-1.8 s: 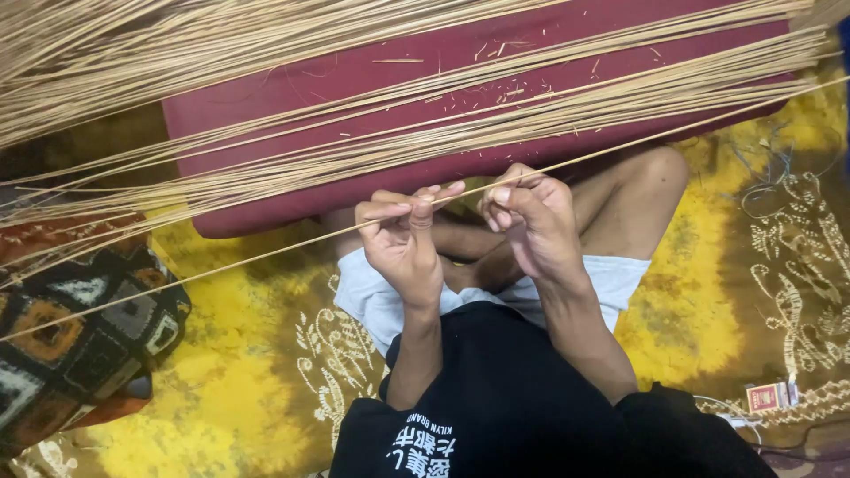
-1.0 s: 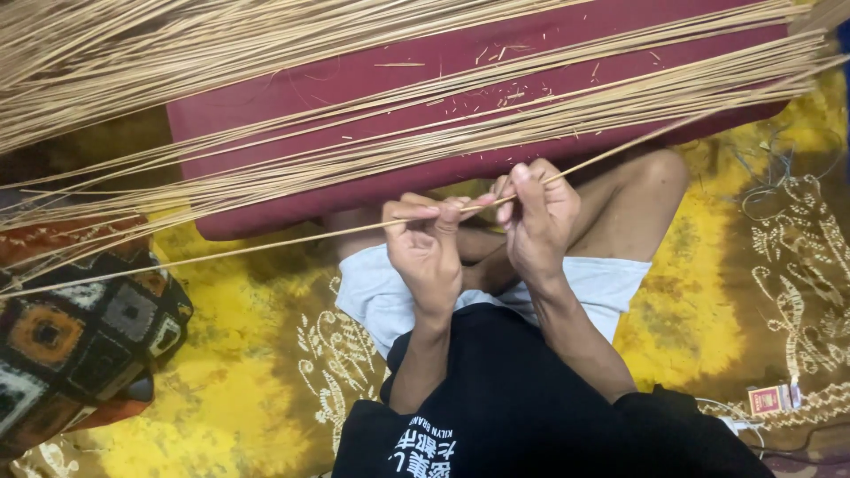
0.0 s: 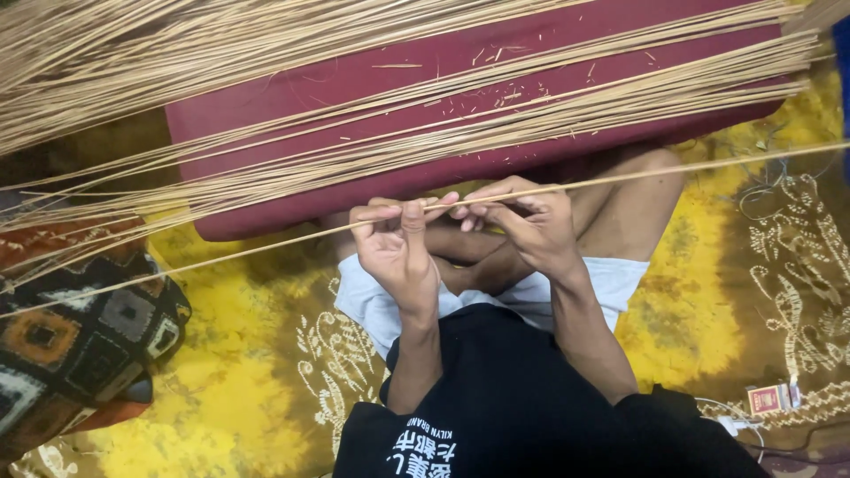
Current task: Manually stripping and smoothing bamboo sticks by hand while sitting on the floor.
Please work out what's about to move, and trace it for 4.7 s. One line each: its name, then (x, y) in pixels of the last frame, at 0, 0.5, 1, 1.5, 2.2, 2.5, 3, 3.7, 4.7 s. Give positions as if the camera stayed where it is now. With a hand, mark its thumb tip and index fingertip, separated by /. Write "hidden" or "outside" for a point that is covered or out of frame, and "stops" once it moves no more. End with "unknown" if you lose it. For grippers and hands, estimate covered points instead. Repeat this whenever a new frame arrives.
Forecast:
long thin bamboo stick: (458, 203) (459, 202) (460, 202) (459, 197) (459, 195) (462, 194) (461, 197) (449, 183) (462, 175)
left hand: (408, 200)/(398, 212) (455, 198)/(416, 207) (450, 196)/(415, 210) (451, 196)/(414, 211) (455, 193)/(414, 205) (460, 191)/(422, 202) (447, 194)/(409, 203) (435, 178)/(380, 183) (468, 172)/(419, 172)
right hand: (474, 208)/(466, 202) (486, 197)/(481, 193) (474, 196)/(466, 204) (477, 198)/(467, 198) (473, 195)/(471, 192) (482, 191)/(478, 196) (480, 203)/(478, 209) (502, 166)/(484, 174) (522, 158)/(501, 167)

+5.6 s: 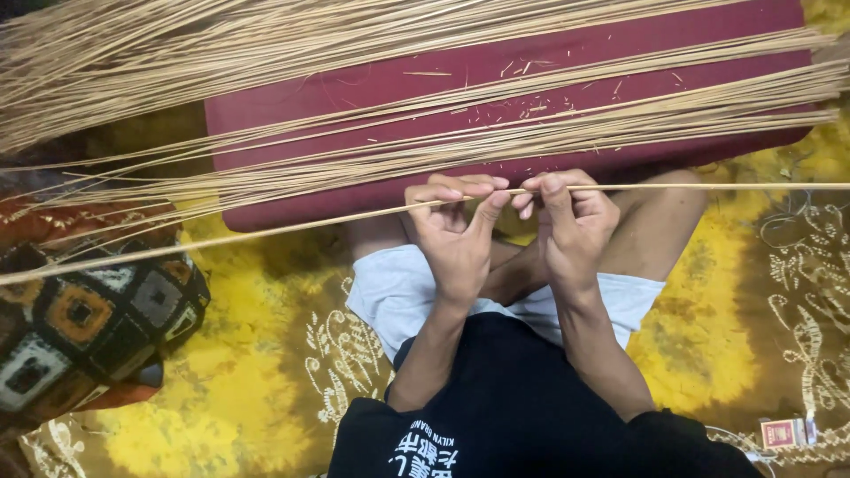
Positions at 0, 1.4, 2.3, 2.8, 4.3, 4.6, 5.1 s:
long thin bamboo stick: (494, 194) (493, 208) (488, 204) (479, 198) (464, 192) stops
left hand: (509, 189)/(458, 195) (469, 205)/(488, 210) (461, 197)/(480, 204) (446, 197)/(466, 201) (423, 194)/(444, 198) (428, 198)/(449, 202) (427, 201)/(446, 202)
right hand: (550, 174)/(534, 186) (516, 208)/(501, 220) (510, 209)/(501, 226) (521, 204)/(512, 204) (490, 200)/(486, 191) (508, 189)/(496, 184) (518, 195)/(514, 184)

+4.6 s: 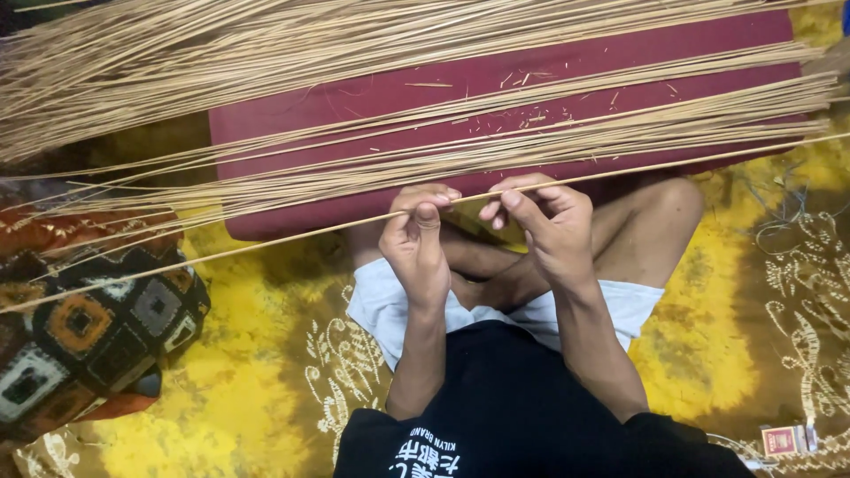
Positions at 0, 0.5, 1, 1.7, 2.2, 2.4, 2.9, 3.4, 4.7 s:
left hand: (426, 202)/(446, 206) (425, 205)/(444, 207) (451, 214)/(465, 212) (450, 209)/(468, 208) (437, 205)/(459, 208) (429, 204)/(450, 207) (406, 202)/(428, 203) (401, 202)/(423, 201) (389, 201)/(411, 202)
right hand: (505, 193)/(494, 188) (515, 200)/(511, 188) (518, 191)/(514, 193) (523, 196)/(533, 207) (519, 202)/(531, 216) (521, 203)/(532, 213) (549, 195)/(554, 200) (510, 203)/(525, 158) (563, 166)/(554, 174)

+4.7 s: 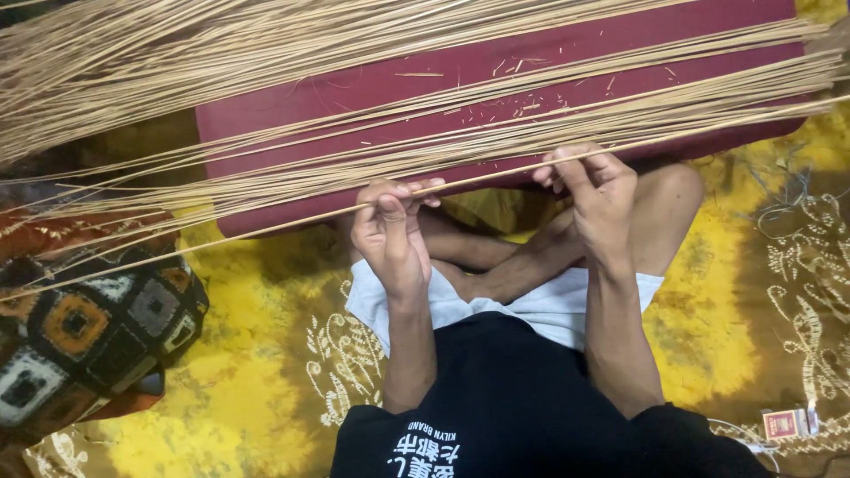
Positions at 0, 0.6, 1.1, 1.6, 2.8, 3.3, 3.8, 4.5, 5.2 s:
long thin bamboo stick: (456, 183) (456, 184) (453, 183) (459, 186) (470, 188) (469, 186) (474, 188) (466, 188) (486, 186)
left hand: (382, 196)/(405, 196) (382, 198)/(404, 197) (368, 199)/(390, 197) (374, 197)/(399, 197) (384, 189)/(409, 189) (397, 189)/(423, 191) (432, 187)/(454, 190) (420, 188)/(447, 195) (438, 181)/(421, 187)
right hand: (559, 156)/(551, 164) (553, 174)/(548, 181) (603, 154)/(599, 164) (514, 187)/(511, 172) (504, 190)/(495, 195) (519, 168)/(499, 190) (472, 198)/(470, 194) (509, 192)/(485, 185) (514, 190)/(513, 180)

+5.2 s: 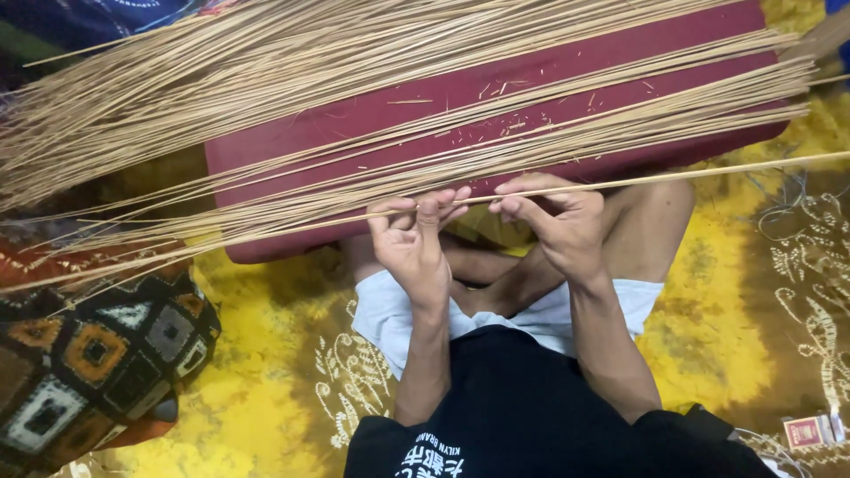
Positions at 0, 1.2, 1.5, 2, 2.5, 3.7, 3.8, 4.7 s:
left hand: (424, 198)/(411, 204) (452, 201)/(411, 204) (445, 200)/(408, 204) (442, 200)/(407, 205) (433, 201)/(401, 206) (434, 200)/(400, 207) (429, 200)/(397, 208) (439, 202)/(404, 207)
right hand: (499, 203)/(498, 193) (526, 175)/(508, 183) (493, 199)/(494, 188) (502, 197)/(493, 191) (497, 204)/(489, 197) (529, 182)/(510, 200) (512, 196)/(505, 196) (500, 215)/(493, 216)

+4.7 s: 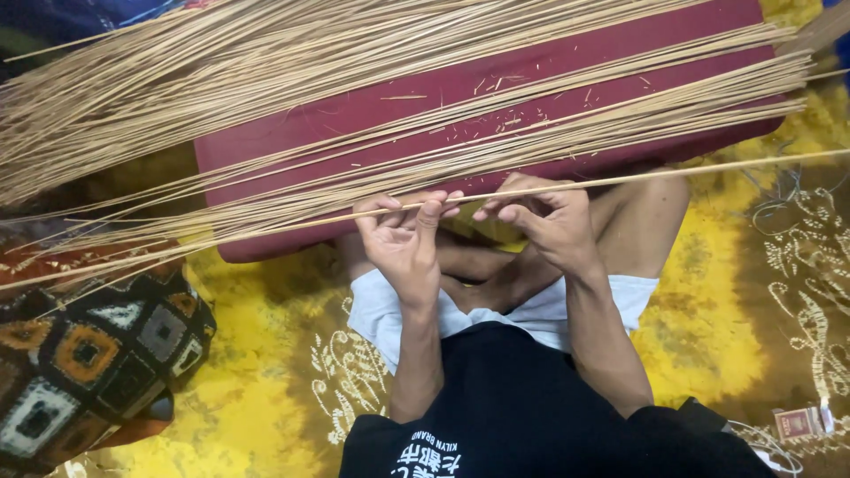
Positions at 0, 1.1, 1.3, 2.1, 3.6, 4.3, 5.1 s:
left hand: (430, 198)/(395, 203) (432, 198)/(398, 206) (430, 199)/(396, 206) (435, 200)/(398, 208) (437, 200)/(398, 211) (406, 199)/(371, 206) (439, 200)/(409, 209)
right hand: (492, 211)/(485, 211) (473, 207)/(470, 206) (505, 186)/(485, 202) (501, 193)/(488, 185) (497, 192)/(493, 199) (531, 201)/(531, 154) (475, 201)/(470, 199)

